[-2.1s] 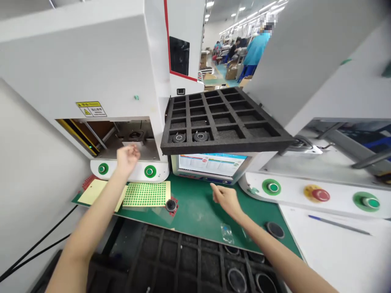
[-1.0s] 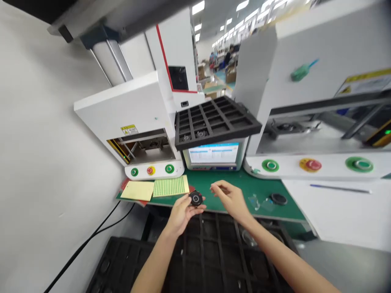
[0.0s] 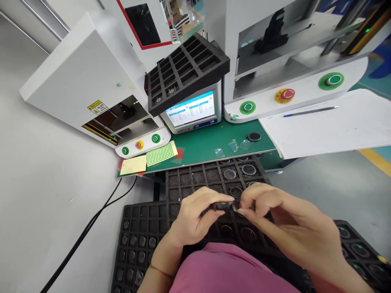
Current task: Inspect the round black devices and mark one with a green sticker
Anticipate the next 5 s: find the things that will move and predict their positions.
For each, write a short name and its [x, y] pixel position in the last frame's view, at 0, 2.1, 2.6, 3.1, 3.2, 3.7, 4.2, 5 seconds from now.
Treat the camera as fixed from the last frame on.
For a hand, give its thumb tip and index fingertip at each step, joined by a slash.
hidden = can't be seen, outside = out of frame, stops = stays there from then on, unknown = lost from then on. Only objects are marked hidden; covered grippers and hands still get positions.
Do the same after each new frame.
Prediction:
round black smartwatch body: [225, 206] hidden [186, 76] stops
round black smartwatch body: [254, 137] [254, 137] [254, 133] [250, 129] [263, 126] [270, 126] [265, 141] [228, 195]
left hand: [223, 210]/[236, 201] [191, 87]/[190, 67] [261, 135]/[255, 129] [260, 124]/[254, 123] [260, 124]/[254, 123] [278, 126]/[272, 122] [276, 133]/[272, 138] [226, 197]/[232, 188]

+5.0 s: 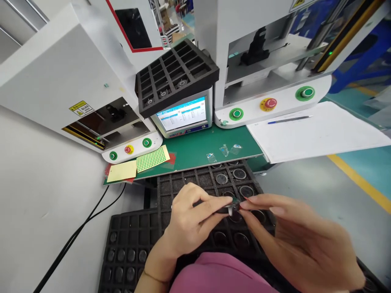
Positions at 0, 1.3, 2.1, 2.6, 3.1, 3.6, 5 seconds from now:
round black smartwatch body: [227, 207] [223, 207] [171, 195] [169, 197] [202, 216] [211, 214] [223, 219]
clear plastic film: [211, 157] [211, 157] [211, 157] [211, 157] [218, 227] [220, 217] [228, 224]
small red sticker: hidden [233, 205] hidden hidden [217, 200] [221, 198] [238, 201]
left hand: [226, 209]/[231, 199] [221, 209]/[226, 199] [172, 192]/[171, 194] [172, 195]/[170, 197] [207, 219]/[207, 216] [209, 214]/[221, 216] [225, 219]/[227, 218]
right hand: [247, 216]/[268, 208] [240, 209]/[236, 210] [209, 154]/[210, 148] [201, 150]/[203, 146] [218, 223]/[225, 210] [219, 219]/[228, 208] [230, 221]/[239, 212]

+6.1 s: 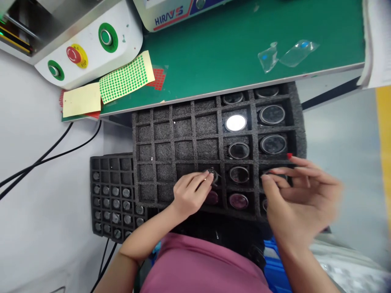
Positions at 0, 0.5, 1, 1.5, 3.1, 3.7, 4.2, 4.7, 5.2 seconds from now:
round black smartwatch body: hidden hidden [137, 203] [135, 201] [184, 182] stops
round black smartwatch body: [126, 193] [126, 193] [126, 193] [126, 193] [126, 193] [127, 199] [162, 210] [177, 211] [174, 197]
small red sticker: [290, 155] [231, 169] hidden hidden hidden hidden [187, 180] [202, 187] [219, 194]
left hand: [208, 182]/[216, 178] [223, 189]/[223, 189] [136, 201]/[138, 199] [141, 199]/[138, 195] [153, 186]/[151, 179] [131, 198]/[126, 195] [147, 220]/[170, 202] [176, 216]/[186, 199] [174, 202]/[177, 197]
right hand: [260, 175]/[298, 175] [222, 177]/[237, 176] unknown

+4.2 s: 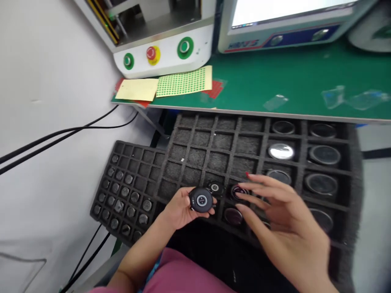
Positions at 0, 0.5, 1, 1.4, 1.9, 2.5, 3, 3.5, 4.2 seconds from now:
round black smartwatch body: [201, 199] [225, 202] [221, 189] [236, 200] [244, 222] [254, 237] [248, 203] [244, 189] [241, 184]
small red sticker: [247, 173] [264, 184] [283, 195] [281, 197] [290, 199] [322, 199] outside outside outside
left hand: [191, 201]/[208, 196] [227, 205]/[236, 194] [227, 191]/[223, 191] [229, 191]/[250, 202] [258, 265]/[265, 202] [269, 292]/[277, 210] [258, 228]/[260, 180] [254, 204]/[255, 169] [249, 195]/[252, 163]
right hand: [240, 203]/[250, 193] [262, 210]/[284, 211] [270, 211]/[300, 213] [263, 216]/[299, 215] [272, 220]/[307, 219] [274, 214]/[343, 220] [388, 144]/outside outside outside

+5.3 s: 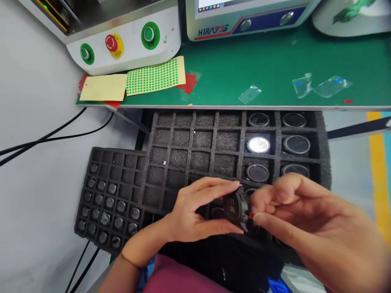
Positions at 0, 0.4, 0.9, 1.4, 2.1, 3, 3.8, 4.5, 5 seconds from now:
round black smartwatch body: [236, 208] [236, 206] [235, 206] [236, 212] [217, 193] [239, 210] [207, 133] [177, 99] [225, 92]
left hand: [248, 244]/[247, 184] [245, 240]/[246, 182] [245, 236]/[246, 180] [244, 244]/[250, 189] [229, 194]/[231, 199] [253, 227]/[261, 214] [217, 124]/[216, 132] [179, 93]/[181, 96] [175, 94]/[182, 90]
right hand: [245, 214]/[278, 208] [246, 209]/[271, 203] [241, 207]/[266, 198] [237, 211]/[244, 190] [229, 191]/[217, 182] [250, 203]/[242, 198] [287, 152]/[276, 146] [192, 87]/[190, 91] [192, 93]/[188, 92]

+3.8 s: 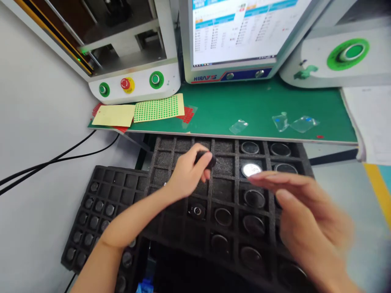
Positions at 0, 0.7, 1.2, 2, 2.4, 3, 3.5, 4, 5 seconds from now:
round black smartwatch body: [196, 211] [196, 211] [196, 211] [196, 211] [196, 211] [196, 211] [191, 217] [244, 267] [254, 286]
round black smartwatch body: [205, 160] [179, 127] [221, 124] stops
left hand: [214, 154]/[213, 160] [181, 123]/[183, 125] [177, 122]/[183, 119] [177, 122]/[183, 120] [176, 123]/[182, 120] [194, 192]/[194, 195] [201, 219]/[199, 217] [244, 276]/[238, 260] outside/[267, 258]
right hand: [271, 184]/[262, 178] [192, 119]/[190, 122] [192, 122]/[189, 121] [188, 123]/[190, 119] [188, 120]/[191, 120] [277, 241]/[281, 249] [242, 242]/[242, 245] [250, 265]/[269, 244] outside

